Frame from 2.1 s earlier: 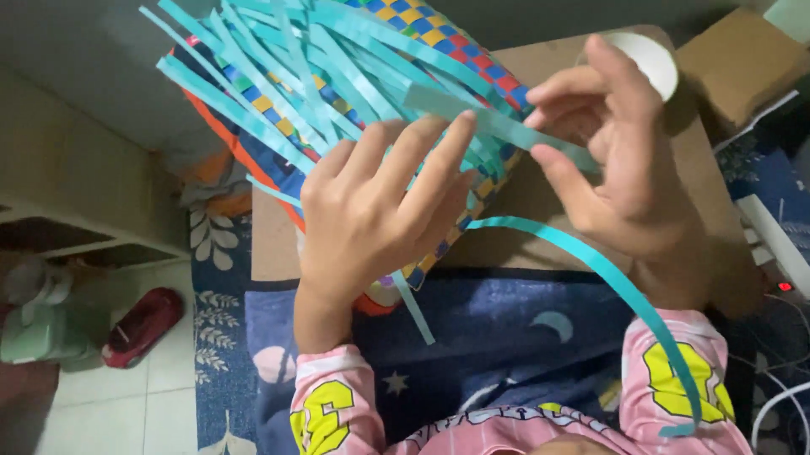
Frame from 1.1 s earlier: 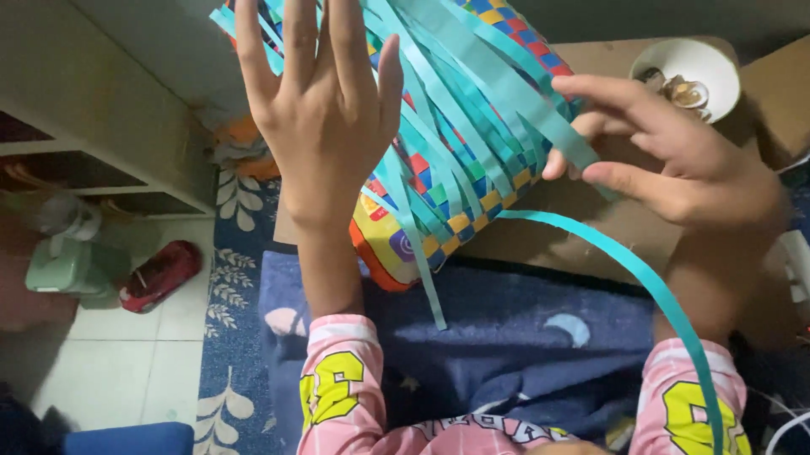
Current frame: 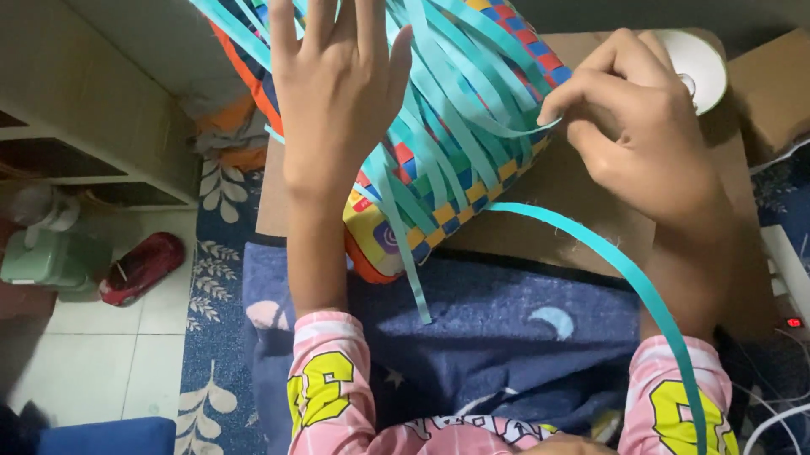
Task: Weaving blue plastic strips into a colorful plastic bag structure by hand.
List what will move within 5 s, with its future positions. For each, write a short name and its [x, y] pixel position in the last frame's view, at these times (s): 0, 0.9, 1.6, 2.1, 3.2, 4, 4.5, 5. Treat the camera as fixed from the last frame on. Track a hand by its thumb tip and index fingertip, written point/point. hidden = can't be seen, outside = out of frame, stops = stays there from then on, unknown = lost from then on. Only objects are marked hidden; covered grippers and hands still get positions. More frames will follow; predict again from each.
light turquoise plastic strip: [462, 88] [465, 78] [595, 27] [607, 10] outside outside outside outside
left hand: [404, 11]/outside [352, 47]/outside [422, 56]/outside [451, 59]/outside [453, 61]/outside [458, 57]/outside [451, 62]/outside [467, 41]/outside
right hand: [580, 122]/[552, 124] [534, 146]/[516, 133] [583, 86]/[589, 55] [602, 75]/[609, 51] [601, 72]/[598, 54] [618, 86]/[610, 60] [604, 81]/[592, 53] [596, 82]/[580, 53]

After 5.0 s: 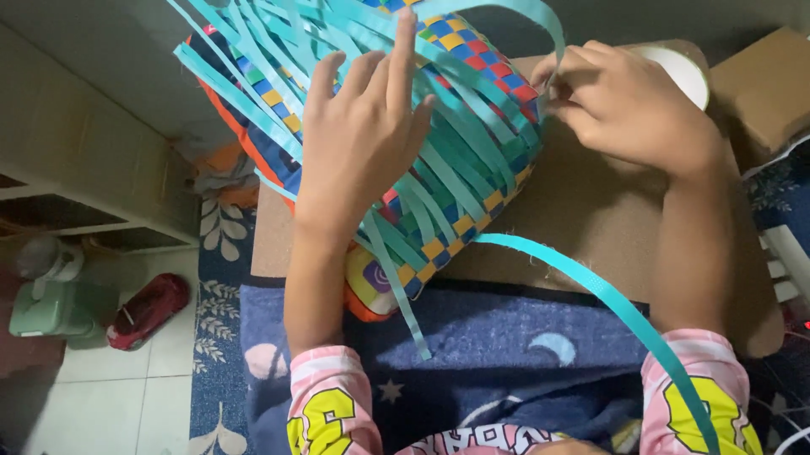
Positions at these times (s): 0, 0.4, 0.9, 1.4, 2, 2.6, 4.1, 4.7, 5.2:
bundle of turquoise plastic strips: [399, 104] [399, 104] [399, 104] [399, 104] [399, 104] [399, 104] [399, 104] [372, 117] [359, 120]
light turquoise plastic strip: [529, 6] [508, 21] [504, 20] [516, 18] [523, 18] [522, 21] hidden hidden hidden
long turquoise plastic strip: [620, 306] [620, 306] [597, 330] [618, 300] [424, 50] [401, 105] [401, 105] [401, 105] hidden
left hand: [426, 80]/[402, 10] [481, 197]/[531, 131] [554, 278]/[597, 225] [507, 217]/[552, 148] [443, 97]/[406, 81] [388, 113]/[332, 154] [355, 101]/[243, 79] [356, 107]/[298, 73] [336, 100]/[265, 93]
right hand: [561, 105]/[541, 79] [555, 119]/[561, 27] [554, 119]/[556, 28] [554, 118]/[557, 31] [554, 116]/[560, 37] [550, 114]/[556, 48] [479, 83]/[514, 6] [403, 92]/[415, 30] [335, 125]/[396, 28]

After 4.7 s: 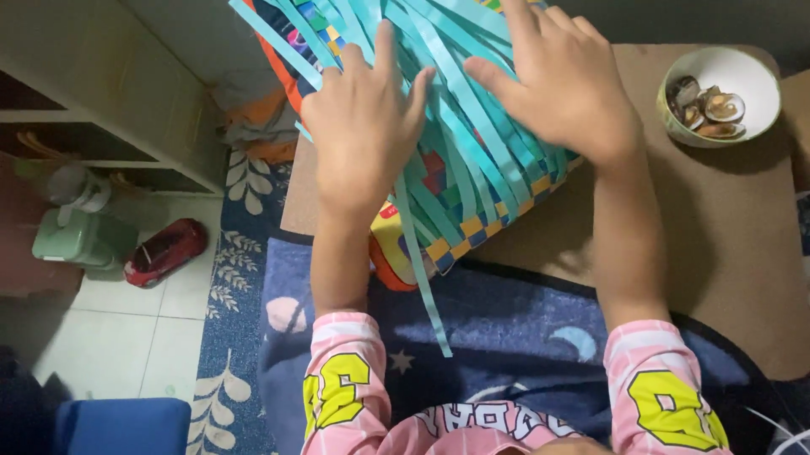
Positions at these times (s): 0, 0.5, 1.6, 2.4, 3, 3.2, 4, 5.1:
bundle of turquoise plastic strips: [443, 76] [427, 79] [433, 83] [428, 84] [435, 78] stops
thin turquoise plastic strip: [308, 135] [308, 135] [308, 135] [308, 135] [308, 135] [308, 135] [334, 156] [399, 89]
left hand: [423, 66]/[374, 19] [399, 58]/[332, 37] [427, 15]/outside [419, 32]/[440, 7] [389, 60]/[358, 8] [334, 136]/[286, 143] [310, 137]/[288, 107] [367, 31]/[369, 44]
right hand: [474, 57]/outside [396, 82]/outside [443, 43]/outside [387, 96]/[428, 35] [411, 83]/[429, 36] [416, 77]/[447, 50] [415, 68]/[439, 61] [421, 81]/[429, 75]

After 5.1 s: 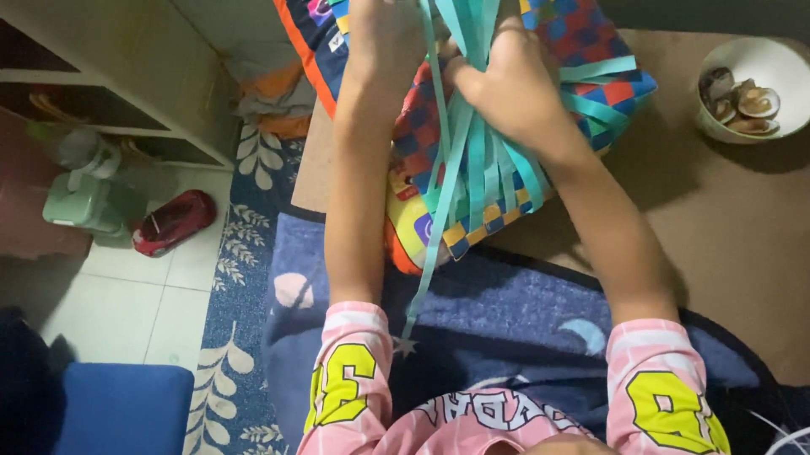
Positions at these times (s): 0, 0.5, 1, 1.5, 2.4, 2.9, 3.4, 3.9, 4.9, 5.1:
bundle of turquoise plastic strips: [475, 61] [468, 55] [468, 47] [455, 46] [439, 45] [421, 46] [281, 51] [322, 41] [516, 102] [534, 103]
left hand: [402, 8]/[403, 23] [487, 0]/outside outside [462, 1]/[477, 10] outside/[461, 41] outside/[432, 24] outside/[266, 12] outside/[303, 9] [569, 64]/[560, 112] [583, 75]/[541, 128]
right hand: [459, 62]/[467, 57] [449, 70]/[486, 19] [439, 73]/outside [488, 46]/outside [518, 16]/outside [522, 7]/outside outside [536, 2]/outside [548, 77]/[534, 10] [650, 64]/outside

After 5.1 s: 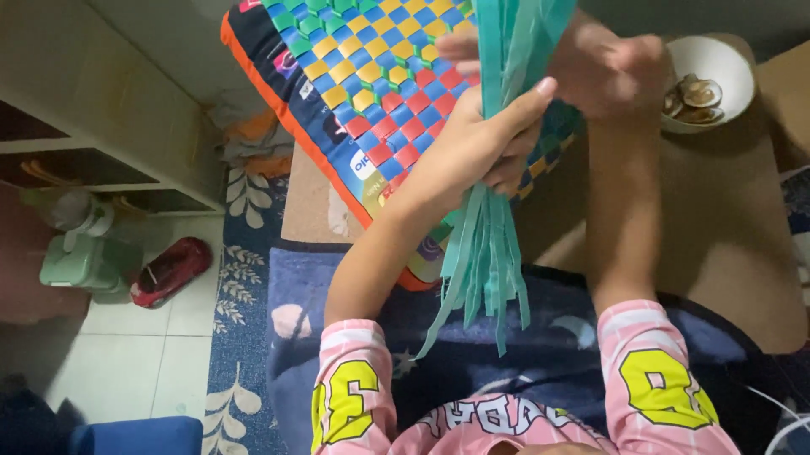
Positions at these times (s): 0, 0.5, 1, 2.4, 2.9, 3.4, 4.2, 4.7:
colorful woven bag stuffed with a cushion: [411, 88] [411, 88] [411, 88] [411, 88] [411, 88] [477, 110] [469, 122] [487, 114]
bundle of turquoise plastic strips: [497, 120] [548, 148] [609, 138] [604, 154] [619, 155] [658, 154] stops
left hand: [541, 86]/[510, 137] [582, 152]/[567, 171] [632, 127]/[631, 135] [618, 130]/[600, 145] [635, 149]/[599, 113] [486, 206]/[507, 142] [339, 46]/[330, 86] [344, 54]/[357, 30]
right hand: [601, 69]/[509, 16] [627, 10]/[631, 30] [660, 24]/[655, 35] unknown

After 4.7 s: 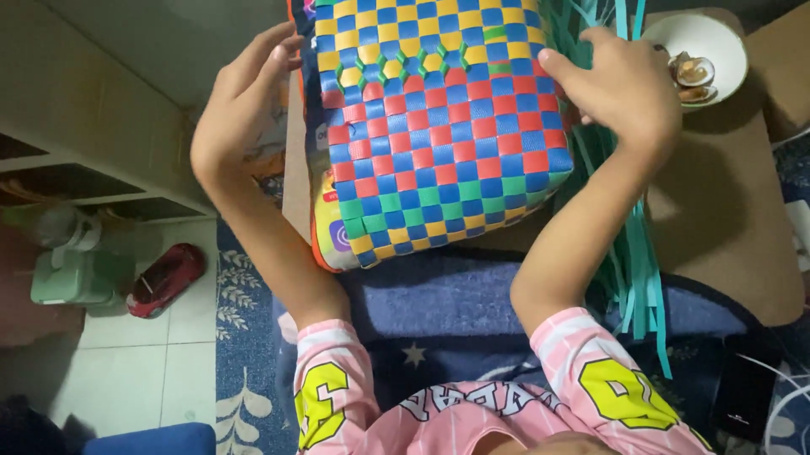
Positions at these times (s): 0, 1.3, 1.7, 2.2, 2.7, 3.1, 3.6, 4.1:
colorful woven bag stuffed with a cushion: [434, 116] [408, 114] stops
turquoise plastic strip with pointed tip: hidden hidden hidden outside [753, 92] [618, 117] [618, 238] [529, 264]
left hand: [282, 58]/[296, 30] [362, 145]/[355, 90] [362, 145]/[354, 97] [379, 162]/[368, 105] [434, 192]/[433, 87] [481, 149]/[438, 70] [448, 96]/[447, 65] [440, 132]/[444, 104]
right hand: [550, 57]/[594, 41] [561, 55]/[580, 28] [570, 70]/[585, 49] outside [767, 186]/[761, 122] [586, 162]/[646, 92] [669, 330]/[722, 301] [798, 352]/[736, 314]

